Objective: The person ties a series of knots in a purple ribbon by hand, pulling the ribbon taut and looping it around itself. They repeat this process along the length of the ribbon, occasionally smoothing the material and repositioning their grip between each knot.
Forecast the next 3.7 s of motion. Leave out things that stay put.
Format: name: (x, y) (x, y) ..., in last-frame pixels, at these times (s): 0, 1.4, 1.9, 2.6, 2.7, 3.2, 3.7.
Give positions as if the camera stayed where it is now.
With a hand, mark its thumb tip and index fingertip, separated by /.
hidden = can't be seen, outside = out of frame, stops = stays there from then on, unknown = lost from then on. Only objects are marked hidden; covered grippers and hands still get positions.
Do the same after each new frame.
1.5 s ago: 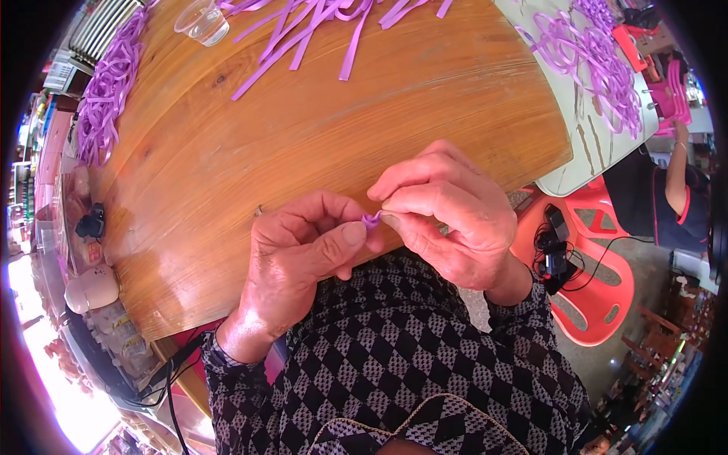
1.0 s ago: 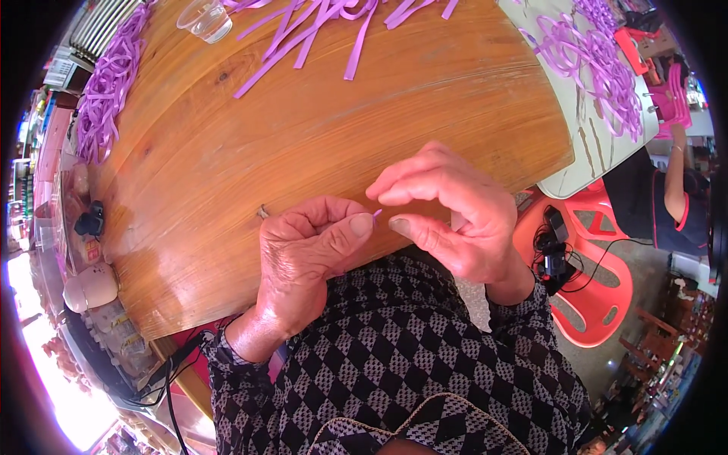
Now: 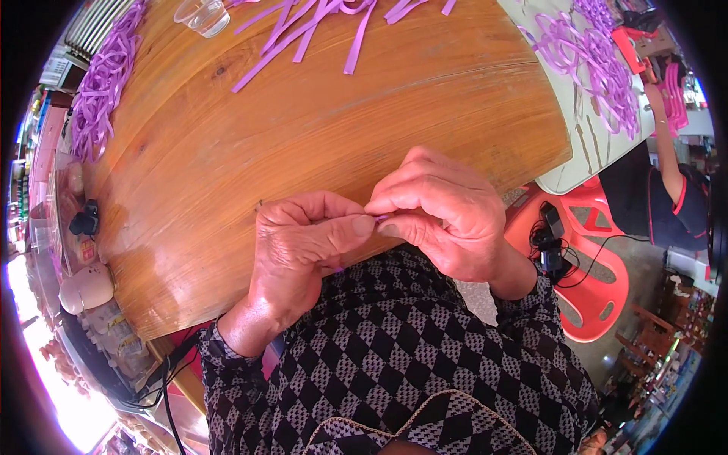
purple ribbon with clasp: (380, 218) (367, 265) (357, 244) (364, 286) (364, 287) (304, 150) (316, 174)
left hand: (362, 220)/(357, 220) (362, 255)/(361, 256) (341, 247)/(337, 242) (352, 279)/(345, 277) (353, 285)/(345, 283) (55, 140)/(58, 130) (116, 173)/(93, 171)
right hand: (380, 221)/(385, 207) (376, 271)/(390, 258) (380, 272)/(381, 231) (378, 297)/(387, 277) (381, 301)/(386, 280) (378, 219)/(363, 189) (398, 167)/(398, 174)

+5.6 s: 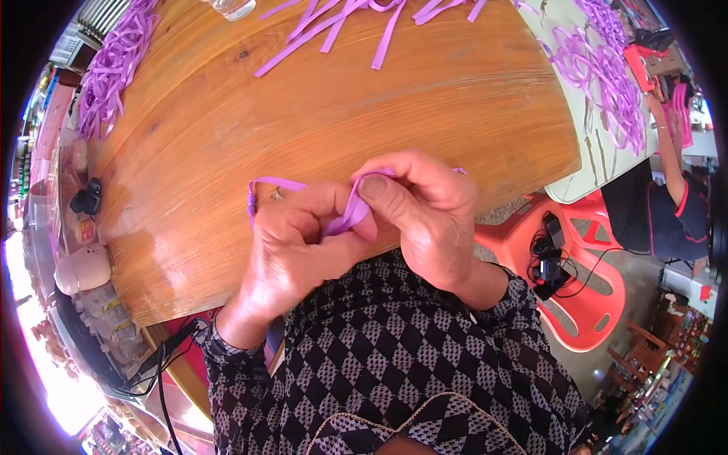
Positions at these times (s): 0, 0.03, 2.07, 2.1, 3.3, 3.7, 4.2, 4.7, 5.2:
purple ribbon with clasp: (353, 210) (354, 210) (339, 209) (335, 209) (387, 209) (392, 205) (396, 200) (405, 204) (396, 213)
left hand: (362, 241)/(364, 228) (362, 238)/(363, 226) (237, 163)/(224, 142) (270, 163)/(241, 139) (373, 207)/(375, 192) (388, 210)/(389, 194) (381, 197)/(383, 194) (392, 198)/(398, 198) (382, 218)/(375, 201)
right hand: (370, 188)/(362, 180) (368, 186)/(359, 181) (391, 227)/(400, 220) (387, 227)/(397, 220) (402, 206)/(412, 198) (410, 199)/(420, 192) (411, 201)/(422, 187) (388, 226)/(395, 185) (394, 220)/(409, 204)

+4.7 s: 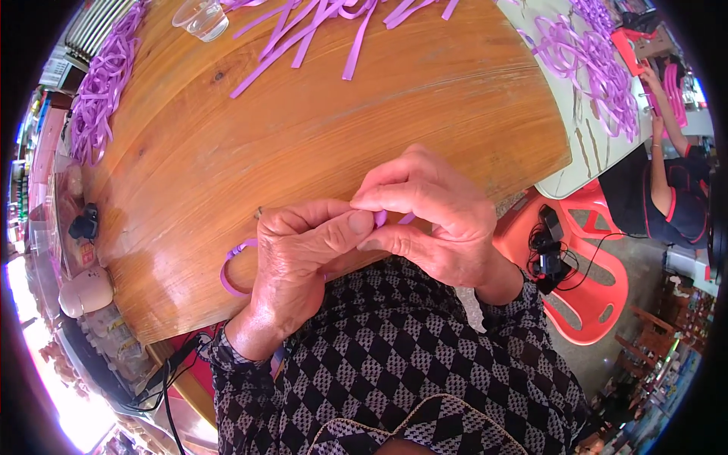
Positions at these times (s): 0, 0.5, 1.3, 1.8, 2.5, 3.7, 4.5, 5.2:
purple ribbon with clasp: (379, 218) (371, 227) (370, 218) (368, 219) (379, 222) (387, 236) (377, 262) (378, 264)
left hand: (364, 214)/(372, 213) (357, 234)/(351, 217) (358, 217)/(362, 226) (357, 220)/(360, 221) (361, 225)/(362, 220) (370, 239)/(370, 230) (361, 252)/(362, 248) (362, 257)/(357, 250)
right hand: (364, 242)/(365, 202) (370, 234)/(382, 218) (386, 218)/(382, 201) (391, 214)/(389, 214) (397, 220)/(398, 218) (390, 242)/(394, 231) (392, 270)/(398, 260) (392, 272)/(402, 262)

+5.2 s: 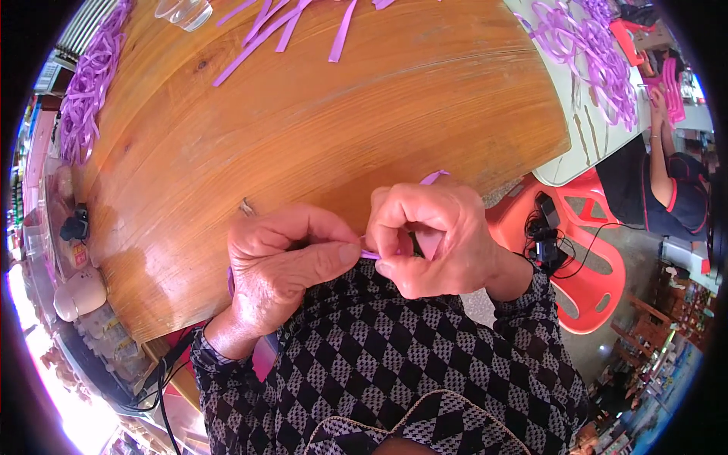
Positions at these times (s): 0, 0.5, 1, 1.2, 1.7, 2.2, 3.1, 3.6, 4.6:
purple ribbon with clasp: (370, 255) (258, 265) (236, 211) (265, 215) (298, 213) (292, 237) (274, 135) (305, 129) (311, 160)
left hand: (353, 247)/(348, 240) (191, 182)/(212, 186) (68, 211)/(71, 204) (100, 204)/(103, 192) (291, 233)/(294, 213) (274, 243)/(281, 250) (84, 250)/(89, 258) (96, 265)/(97, 269) (287, 211)/(287, 178)
right hand: (385, 263)/(395, 253) (351, 226)/(332, 149) (343, 212)/(335, 202) (336, 205)/(332, 201) (331, 203)/(329, 194) (373, 211)/(372, 208) (579, 87)/(569, 83) (557, 72)/(537, 64) (357, 181)/(347, 158)

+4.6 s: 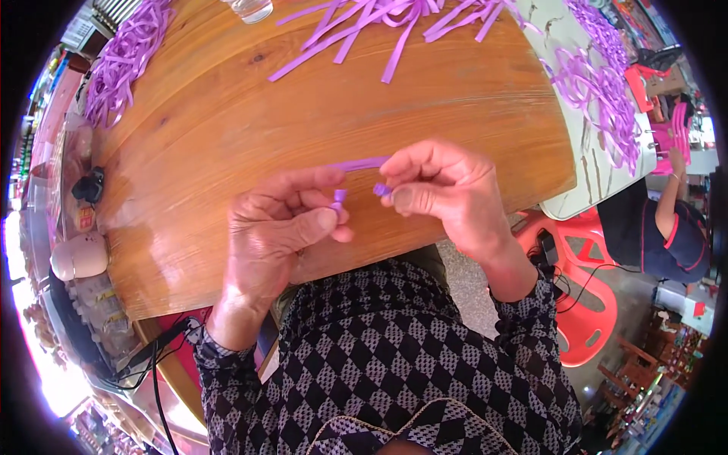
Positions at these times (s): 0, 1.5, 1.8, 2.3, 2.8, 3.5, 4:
left hand: (331, 207)/(334, 178) (360, 239)/(358, 225) (365, 241)/(362, 227) (364, 233)/(361, 221) (365, 234)/(359, 222) (367, 234)/(364, 223) (367, 226)/(369, 222)
right hand: (395, 190)/(389, 169) (384, 228)/(389, 221) (385, 226)/(388, 221) (385, 224)/(385, 214) (381, 225)/(384, 213) (382, 222)/(387, 213) (381, 220)/(392, 212)

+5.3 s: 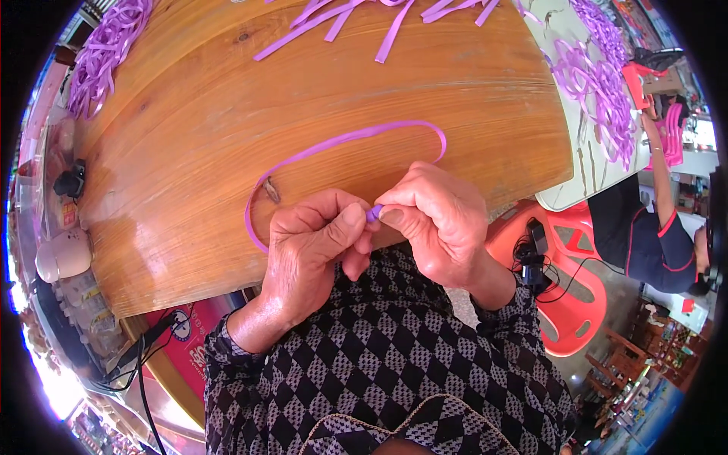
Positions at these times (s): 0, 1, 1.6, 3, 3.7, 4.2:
purple ribbon with clasp: (341, 138) (339, 136) (467, 107) hidden hidden hidden
purple ribbon with clasp: hidden hidden hidden (424, 90) (396, 111) (392, 101)
left hand: (358, 202)/(369, 217) (357, 203)/(365, 217) (340, 205)/(332, 161) (329, 178)/(318, 143) (295, 165)/(290, 148) (296, 173)/(292, 169)
right hand: (381, 208)/(389, 202) (378, 220)/(379, 209) (570, 86)/(565, 80) (343, 151)/(332, 147) (318, 179)/(311, 165) (340, 163)/(334, 134)

